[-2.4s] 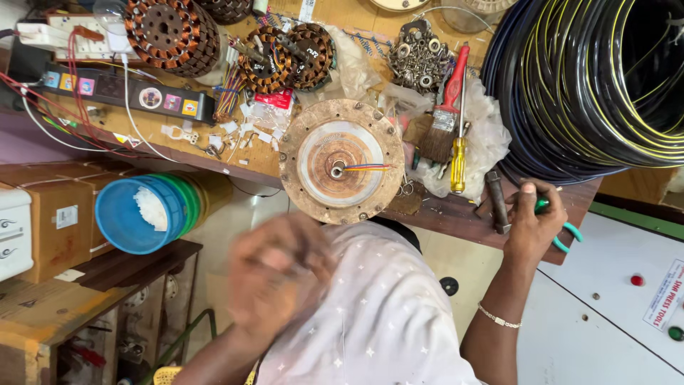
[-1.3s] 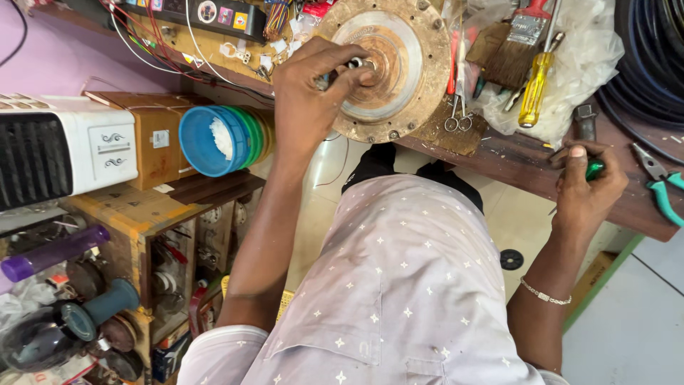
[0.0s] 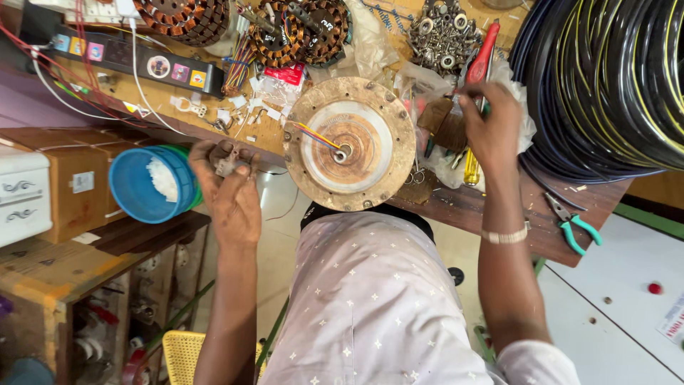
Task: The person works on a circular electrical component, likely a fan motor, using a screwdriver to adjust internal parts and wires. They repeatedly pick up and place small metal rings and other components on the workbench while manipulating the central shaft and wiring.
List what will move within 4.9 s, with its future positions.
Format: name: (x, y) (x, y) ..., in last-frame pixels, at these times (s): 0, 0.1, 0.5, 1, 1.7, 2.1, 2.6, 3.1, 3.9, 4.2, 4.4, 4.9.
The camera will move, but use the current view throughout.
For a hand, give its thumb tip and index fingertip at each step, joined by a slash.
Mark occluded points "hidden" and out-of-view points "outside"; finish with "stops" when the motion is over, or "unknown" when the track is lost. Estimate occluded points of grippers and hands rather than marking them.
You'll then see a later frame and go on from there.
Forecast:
round beige fan motor with shaft and wires: (349, 143) (349, 143) (349, 143) (349, 143) (349, 143) (367, 147) (374, 146) (374, 145) (375, 149) (373, 150) (372, 150) (380, 146)
small green-handled screwdriver: (483, 107) hidden hidden hidden hidden (408, 183) (389, 181) (397, 179) (402, 179) (436, 161) (457, 150) (501, 126)
small blue-handled screwdriver: (227, 166) (219, 161) (190, 179) (190, 163) (208, 184) (331, 187) (331, 179) (332, 180) (332, 181) (334, 180) (331, 181) (325, 178)
left hand: (241, 166)/(212, 138) (233, 167)/(192, 136) (167, 171)/(158, 160) (165, 154)/(158, 142) (189, 177)/(195, 169) (354, 182)/(360, 143) (359, 173)/(364, 149) (362, 172)/(365, 151) (362, 172)/(366, 151) (363, 174)/(366, 153) (360, 174)/(364, 154) (347, 173)/(350, 153)
right hand: (465, 99)/(468, 92) (448, 74)/(449, 68) (421, 49)/(428, 43) (423, 51)/(427, 46) (450, 74)/(468, 62) (379, 167)/(389, 157) (375, 170)/(386, 162) (377, 164)/(387, 155) (378, 167)/(385, 154) (378, 164)/(385, 159) (377, 165)/(384, 161) (484, 115)/(487, 103)

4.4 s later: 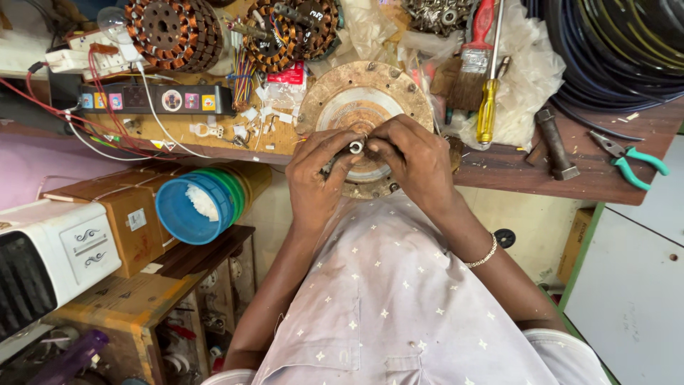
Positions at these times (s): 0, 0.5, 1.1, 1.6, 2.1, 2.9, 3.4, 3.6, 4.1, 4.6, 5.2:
round beige fan motor with shaft and wires: (366, 128) (369, 123) (353, 109) stops
small green-handled screwdriver: (458, 107) (510, 67) outside (464, 9) hidden hidden outside outside hidden hidden outside
small blue-handled screwdriver: (326, 169) (318, 168) (254, 167) (240, 152) (241, 140) (234, 144) (231, 149) (212, 154) (211, 178) (220, 189) hidden
copper-wound stator with shaft: (315, 28) (315, 28) (315, 28) (315, 28) (315, 28) (315, 28) (315, 28) (315, 28) (312, 12) (325, 35) (341, 26)
left hand: (355, 156)/(353, 134) (340, 158)/(336, 137) (264, 149)/(273, 148) (249, 132)/(258, 133) (251, 120)/(260, 122) (242, 124)/(251, 125) (235, 128)/(244, 130) (216, 133)/(227, 133) (209, 156)/(224, 158) (220, 168)/(231, 167) (279, 117)/(279, 109)
right hand: (372, 143)/(378, 137) (487, 60)/(487, 46) outside (460, 0)/outside outside outside outside outside (309, 1)/outside (358, 39)/(333, 39) (381, 2)/outside

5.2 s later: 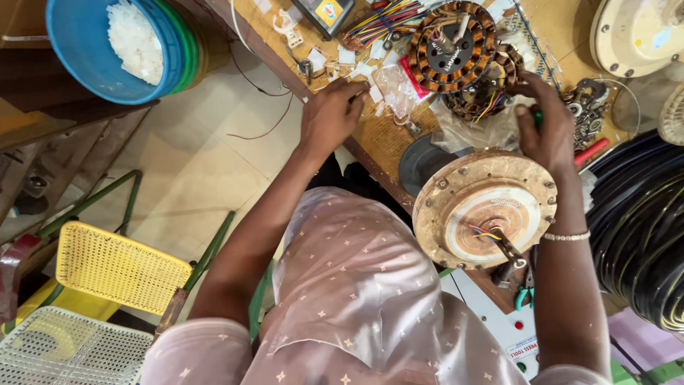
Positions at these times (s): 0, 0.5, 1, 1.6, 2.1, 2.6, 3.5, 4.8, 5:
round beige fan motor with shaft and wires: (486, 210) (486, 210) (486, 210) (486, 210) (486, 210) (486, 210) (461, 243) stops
small green-handled screwdriver: (537, 118) (581, 210) (540, 262) (609, 357) (450, 299) (454, 285) (473, 276) hidden hidden
small blue-handled screwdriver: hidden hidden hidden (338, 132) (380, 283) (375, 290) (426, 290) (419, 271) (418, 270)
copper-wound stator with shaft: (486, 88) (473, 98) stops
left hand: (362, 97)/(366, 87) (325, 69)/(324, 52) (329, 58)/(320, 50) (340, 86)/(347, 93) (398, 241)/(394, 260) (419, 297)/(425, 284) (447, 286)/(476, 270) (449, 265)/(468, 262) (448, 266)/(468, 262)
right hand: (524, 104)/(525, 74) (578, 188)/(570, 181) (591, 241)/(589, 234) (657, 374)/(642, 345) (414, 268)/(436, 261) (428, 273)/(427, 262) (460, 257)/(475, 254) (458, 259)/(475, 263) (458, 258)/(473, 264)

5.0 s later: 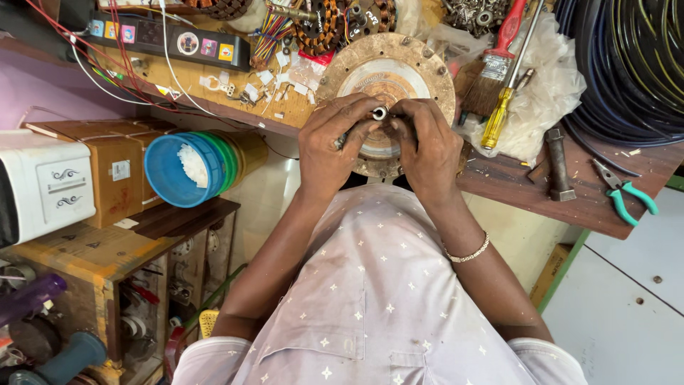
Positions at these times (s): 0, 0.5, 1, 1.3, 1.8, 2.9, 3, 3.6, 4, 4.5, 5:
round beige fan motor with shaft and wires: (385, 104) (379, 101) (377, 102) (376, 101) (374, 104) (393, 103) (393, 103) (396, 104) (397, 109) stops
small blue-handled screwdriver: (340, 140) (335, 139) (336, 141) (335, 141) (335, 140) (342, 130) (341, 129) (350, 126) stops
left hand: (374, 123)/(375, 101) (372, 120)/(371, 99) (371, 122)/(371, 100) (370, 121)/(371, 99) (371, 120)/(370, 100) (371, 123)/(373, 102) (370, 122)/(372, 101) (373, 124)/(379, 99) (378, 126)/(381, 103) (383, 128)/(384, 106) (387, 131)/(383, 106)

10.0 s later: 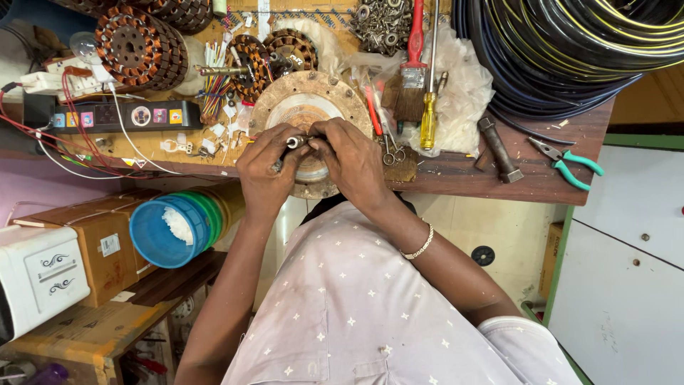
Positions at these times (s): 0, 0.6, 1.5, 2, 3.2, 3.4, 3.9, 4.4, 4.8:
round beige fan motor with shaft and wires: (311, 133) (311, 133) (311, 141) (285, 138) stops
small green-handled screwdriver: hidden hidden (424, 112) (452, 66) (400, 39) (445, 10) outside (427, 10) (441, 1)
small blue-handled screwdriver: (278, 165) (282, 166) (272, 191) (238, 203) hidden hidden hidden hidden hidden
left hand: (303, 147)/(296, 131) (301, 150)/(301, 131) (293, 177)/(283, 160) (251, 183)/(249, 177) (226, 155)/(232, 153) (224, 154)/(230, 152) (235, 166)/(240, 162) (230, 176)/(247, 170) (262, 180)/(272, 177)
right hand: (314, 141)/(319, 129) (314, 141)/(315, 130) (403, 100)/(404, 97) (429, 51)/(432, 49) (384, 30)/(380, 25) outside outside (413, 5)/(412, 3) outside

